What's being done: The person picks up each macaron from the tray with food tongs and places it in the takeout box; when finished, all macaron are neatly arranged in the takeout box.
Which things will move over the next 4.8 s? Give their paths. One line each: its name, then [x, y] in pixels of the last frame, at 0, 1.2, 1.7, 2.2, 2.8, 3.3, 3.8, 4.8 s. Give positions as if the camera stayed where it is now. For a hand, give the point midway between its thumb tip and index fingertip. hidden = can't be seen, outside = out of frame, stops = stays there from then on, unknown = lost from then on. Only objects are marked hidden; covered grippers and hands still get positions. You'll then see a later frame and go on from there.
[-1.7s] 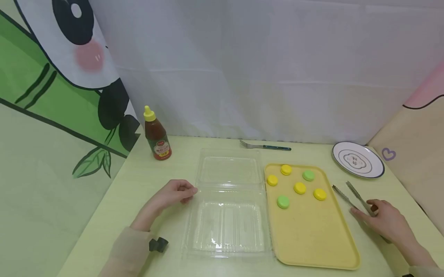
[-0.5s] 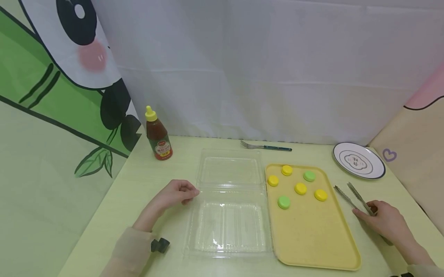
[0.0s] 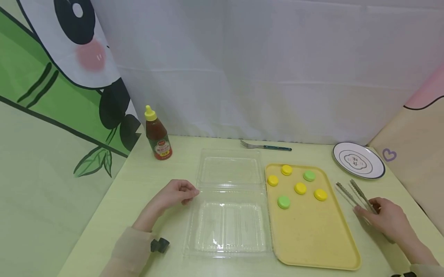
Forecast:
metal food tongs: [364, 205] [360, 187] [354, 193] [350, 197] [348, 202] [348, 203] [347, 202] [344, 194]
yellow macaron: [321, 195] [321, 195] [321, 195] [321, 195] [321, 195] [320, 194] [320, 194] [317, 185]
right hand: [354, 205] [356, 196] [347, 199] [342, 202] [339, 206] [339, 208] [340, 210] [337, 201]

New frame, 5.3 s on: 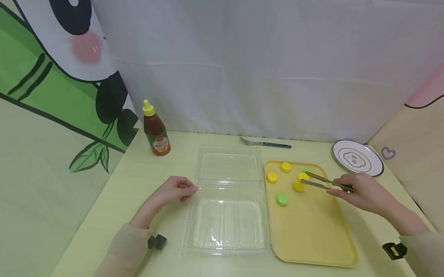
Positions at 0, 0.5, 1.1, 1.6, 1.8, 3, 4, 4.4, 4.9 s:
metal food tongs: [330, 185] [312, 180] [291, 182] [275, 184] [268, 186] [240, 199] [233, 204] stops
yellow macaron: [303, 178] [285, 176] [264, 180] [249, 184] [242, 186] [217, 200] [210, 207] stops
right hand: [324, 192] [306, 187] [285, 188] [271, 190] [264, 193] [242, 203] [233, 208] [232, 209] [229, 209]

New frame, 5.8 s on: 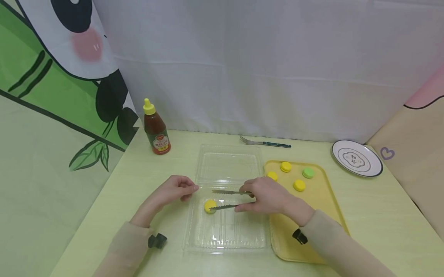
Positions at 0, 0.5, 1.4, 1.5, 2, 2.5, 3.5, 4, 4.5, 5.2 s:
metal food tongs: [237, 199] [255, 186] [284, 169] [287, 167] [304, 165] [318, 168] [328, 177] stops
right hand: [232, 202] [250, 190] [279, 174] [282, 173] [299, 172] [312, 174] [322, 183] stops

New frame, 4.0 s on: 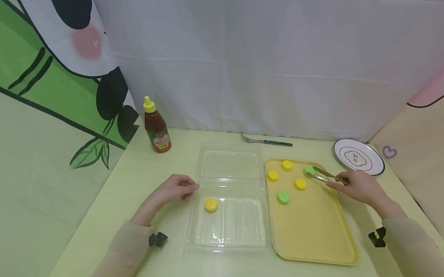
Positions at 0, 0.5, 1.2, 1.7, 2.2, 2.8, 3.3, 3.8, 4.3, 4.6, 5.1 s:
metal food tongs: [331, 177] [331, 177] [331, 177] [331, 176] [331, 174] [325, 170] [315, 168] [302, 169] [284, 174] [271, 182] [254, 193]
green macaron: [309, 172] [309, 171] [310, 172] [310, 170] [309, 168] [302, 164] [291, 163] [277, 165] [257, 172] [245, 181] [229, 193]
right hand: [324, 184] [324, 184] [324, 185] [326, 184] [325, 182] [319, 179] [310, 177] [297, 177] [279, 181] [271, 189] [257, 199]

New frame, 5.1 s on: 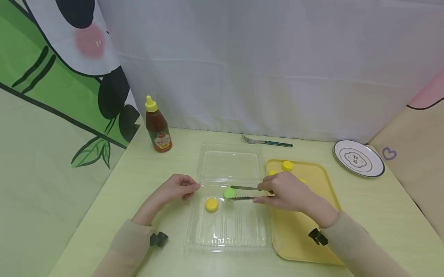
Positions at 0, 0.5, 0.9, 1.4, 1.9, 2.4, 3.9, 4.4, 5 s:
metal food tongs: [254, 193] [243, 205] [238, 212] [234, 218] [234, 218] [234, 218] [244, 205] [263, 193] [292, 189]
green macaron: [230, 193] [218, 207] [213, 216] [210, 222] stops
right hand: [257, 199] [244, 210] [237, 216] [235, 221] [235, 222] [235, 222] [241, 209] [260, 199] [287, 193]

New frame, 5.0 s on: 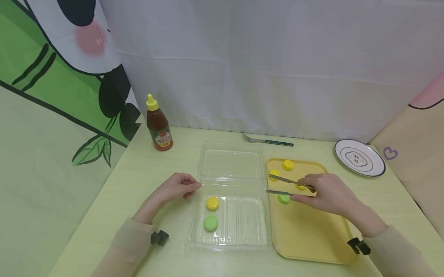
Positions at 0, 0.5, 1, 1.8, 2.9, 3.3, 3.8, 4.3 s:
metal food tongs: [293, 189] [303, 193] [307, 198] [308, 201] [309, 201] [311, 199] [314, 195] [311, 190]
green macaron: [284, 197] [284, 197] [284, 197] [284, 196] [285, 195] [287, 193] [289, 188] [286, 184]
right hand: [288, 193] [298, 197] [302, 202] [302, 205] [305, 208] [306, 206] [308, 200] [305, 194]

